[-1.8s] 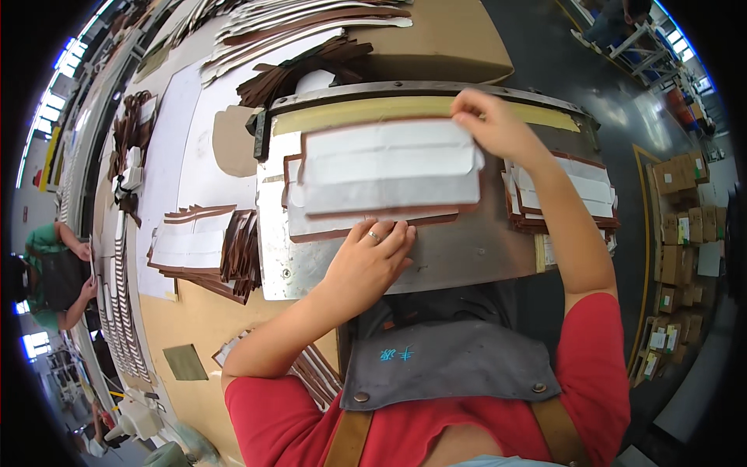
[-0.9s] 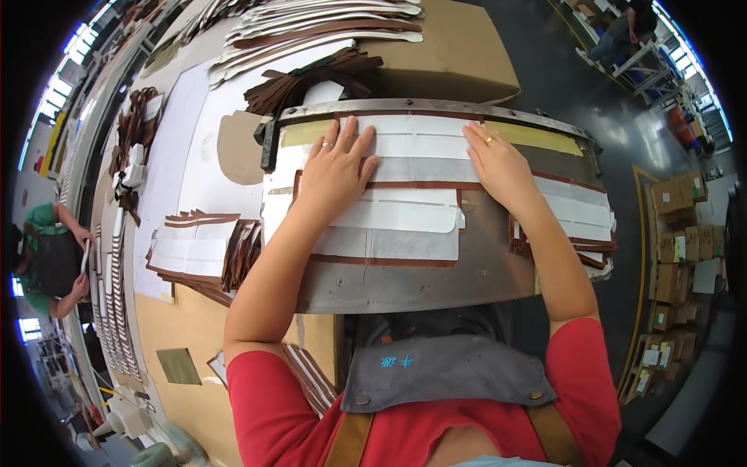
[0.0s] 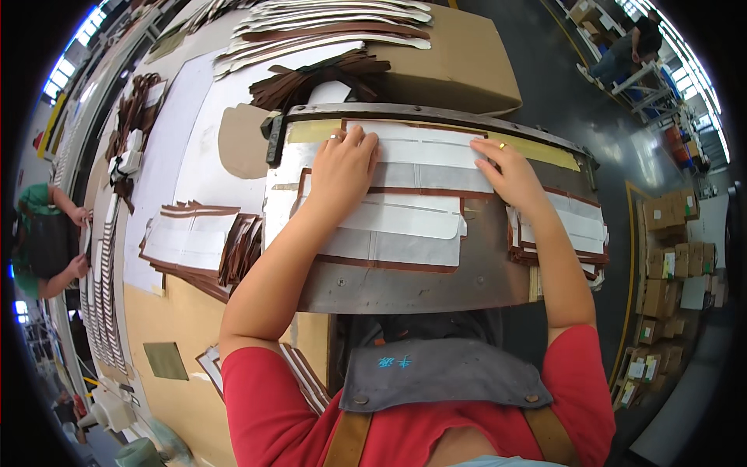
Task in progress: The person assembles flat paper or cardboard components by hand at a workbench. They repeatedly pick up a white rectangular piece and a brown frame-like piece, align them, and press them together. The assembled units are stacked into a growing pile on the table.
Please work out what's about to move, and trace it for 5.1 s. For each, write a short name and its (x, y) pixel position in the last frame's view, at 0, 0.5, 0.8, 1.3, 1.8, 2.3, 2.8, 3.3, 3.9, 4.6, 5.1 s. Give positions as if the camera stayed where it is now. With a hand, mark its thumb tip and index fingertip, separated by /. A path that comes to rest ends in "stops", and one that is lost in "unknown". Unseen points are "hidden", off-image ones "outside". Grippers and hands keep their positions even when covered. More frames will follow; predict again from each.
white panel with brown edges: (418, 158) (405, 168) (414, 166) (406, 166) (406, 176) (410, 180) stops
left hand: (375, 154)/(370, 135) (365, 147)/(353, 123) (366, 146)/(355, 123) (351, 129)/(342, 107) (388, 167)/(396, 146) (397, 176)/(408, 158) (404, 176)/(406, 166) (404, 178)/(408, 166) (397, 189)/(404, 163) (393, 176)/(396, 144) (391, 178)/(404, 144)
right hand: (479, 160)/(473, 143) (373, 136)/(362, 124) (436, 141)/(437, 132) (439, 134)/(438, 138) (412, 146)/(411, 139) (416, 130)/(417, 127) (416, 140)/(415, 135) (421, 143)/(420, 137) (424, 145)/(420, 140) (421, 159)/(414, 144) (432, 164)/(423, 146)

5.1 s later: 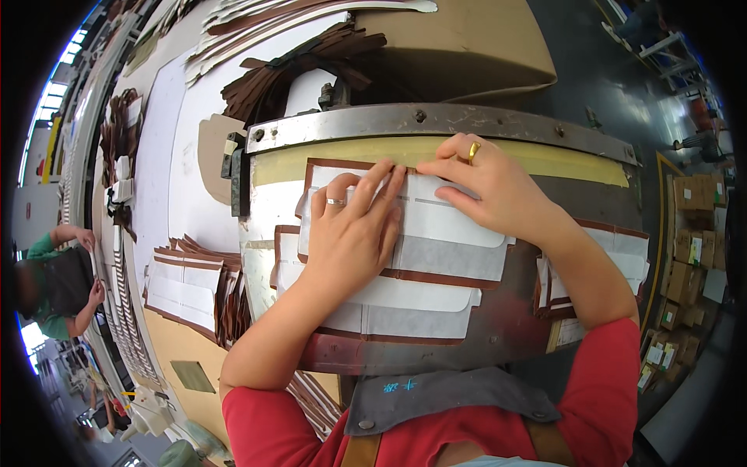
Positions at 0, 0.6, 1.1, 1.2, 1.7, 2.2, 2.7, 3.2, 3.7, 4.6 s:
white panel with brown edges: (411, 224) (410, 224) (410, 223) (410, 222) (409, 220) (414, 218) (409, 206) (410, 164) (401, 207) (408, 181)
left hand: (389, 214)/(403, 169) (390, 214)/(408, 168) (388, 216)/(398, 173) (389, 216)/(396, 176) (390, 216)/(397, 173) (395, 211)/(397, 179) (376, 187)/(359, 158) (299, 147)/(264, 113) (381, 206)/(382, 174) (388, 194)/(371, 152)
right hand: (442, 194)/(429, 171) (449, 194)/(439, 174) (466, 190)/(458, 180) (458, 184)/(448, 172) (454, 182)/(429, 164) (477, 179)/(464, 162) (454, 180)/(453, 165) (479, 155)/(477, 144) (462, 198)/(461, 180) (479, 183)/(470, 155)

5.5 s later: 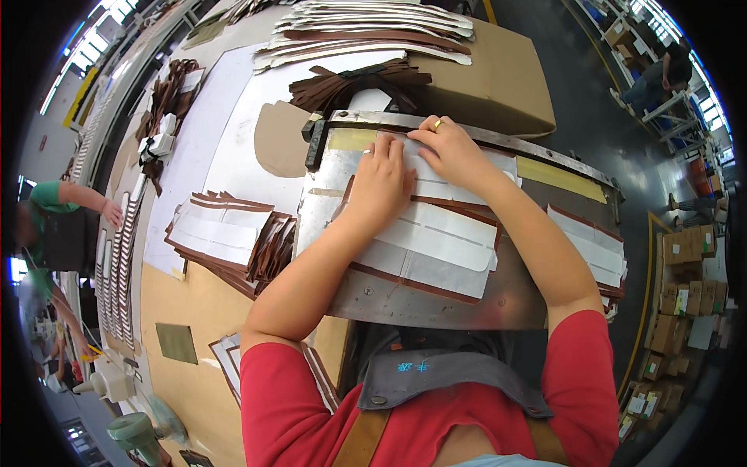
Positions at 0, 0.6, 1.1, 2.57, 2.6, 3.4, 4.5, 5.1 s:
white panel with brown edges: (430, 173) (440, 172) (450, 173) (585, 253) stops
white panel with brown edges: (414, 245) (414, 245) (414, 245) (455, 176) (455, 176) (455, 186) (438, 256) (442, 255)
left hand: (411, 170)/(402, 141) (413, 166)/(396, 133) (392, 168)/(379, 138) (408, 172)/(406, 143) (407, 173)/(405, 144) (404, 177)/(402, 155) (402, 233)/(413, 214) (418, 247)/(436, 218)
right hand: (422, 150)/(413, 136) (491, 165)/(491, 153) (519, 165)/(524, 166) (499, 185)/(502, 162) (499, 185)/(501, 162) (498, 191)/(498, 169) (487, 256)/(485, 231) (482, 232)/(478, 215)

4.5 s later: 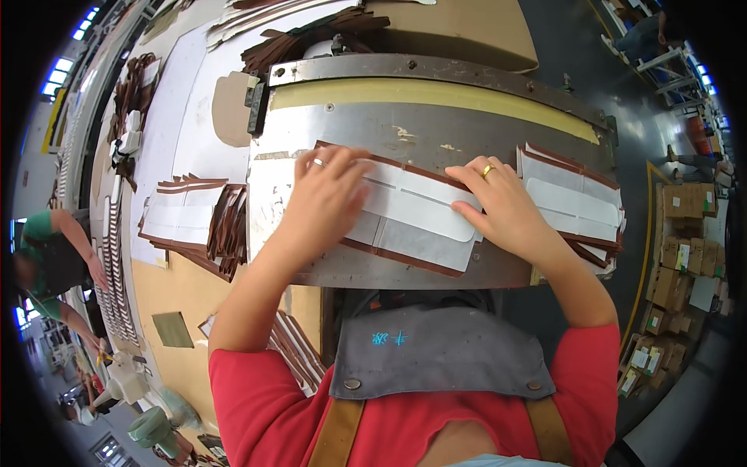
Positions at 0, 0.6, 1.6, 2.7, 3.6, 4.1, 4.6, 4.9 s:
left hand: (359, 187)/(368, 165) (378, 201)/(394, 167) (424, 232)/(434, 201) (373, 190)/(372, 149) (494, 218)/(517, 200) (490, 205)/(508, 188) (482, 192)/(499, 191) (481, 197)/(505, 187)
right hand: (458, 205)/(453, 177) (449, 179)/(443, 159) (488, 191)/(479, 181) (481, 187)/(464, 181) (531, 229)/(534, 215) (525, 228)/(529, 206) (515, 223)/(517, 196) (512, 221)/(515, 196)

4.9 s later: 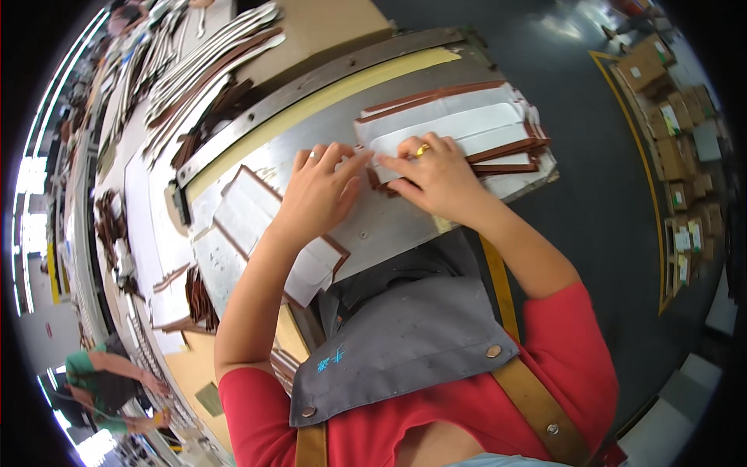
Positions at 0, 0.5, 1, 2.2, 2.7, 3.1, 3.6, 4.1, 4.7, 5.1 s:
white panel with brown edges: (274, 233) (278, 237) (253, 195) (266, 155) (266, 157) (259, 164) (258, 176) (268, 168) (269, 170) (329, 83)
left hand: (351, 182)/(364, 161) (285, 228)/(272, 205) (278, 205)/(270, 190) (251, 171)/(239, 152) (252, 176)/(245, 157) (254, 176)/(247, 159) (242, 179)/(224, 164) (243, 176)/(224, 165) (226, 187)/(213, 175) (235, 251)/(227, 232)
right hand: (398, 184)/(385, 161) (383, 166)/(374, 149) (290, 158)/(279, 143) (306, 133)/(295, 117) (312, 139)/(298, 125) (309, 136)/(298, 124) (248, 159)/(234, 156) (310, 125)/(303, 118) (288, 145)/(281, 127) (387, 64)/(366, 45)

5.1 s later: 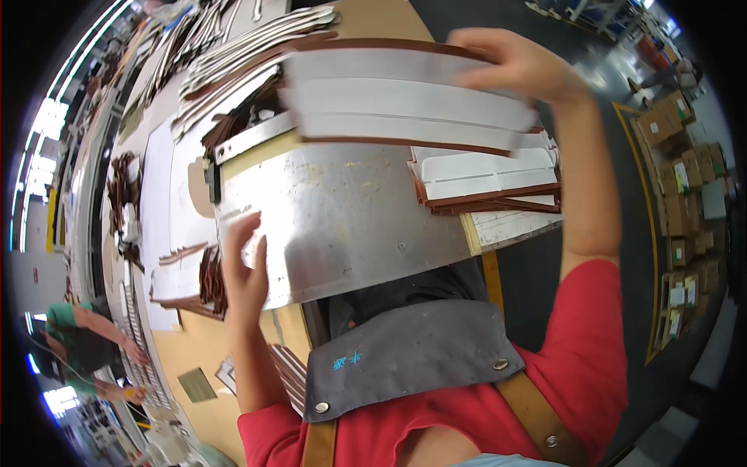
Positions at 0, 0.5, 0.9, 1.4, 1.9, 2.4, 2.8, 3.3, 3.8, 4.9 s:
stack of folded white and brown panels: (490, 182) (458, 208) (260, 339) (187, 285) (198, 278) stops
fanned stack of white and brown panels: (284, 376) (284, 376) (284, 376) (284, 376) (288, 383) (285, 381) (278, 390) (278, 404) (213, 422) (325, 228)
left hand: (267, 239)/(263, 218) (469, 277)/(467, 252) (261, 336)/(256, 321) (186, 295)/(188, 299) (256, 412)/(260, 416) (282, 444)/(292, 422) (299, 425)/(293, 414) (284, 434)/(273, 440) (256, 455)/(241, 413) (306, 186)/(304, 180)
right hand: (457, 94)/(439, 72) (482, 192)/(484, 162) (340, 309)/(322, 280) (341, 290)/(321, 283) (320, 362)/(309, 358) (344, 393)/(313, 404) (310, 396)/(300, 395) (263, 376)/(259, 373) outside/(263, 461) (359, 196)/(364, 190)

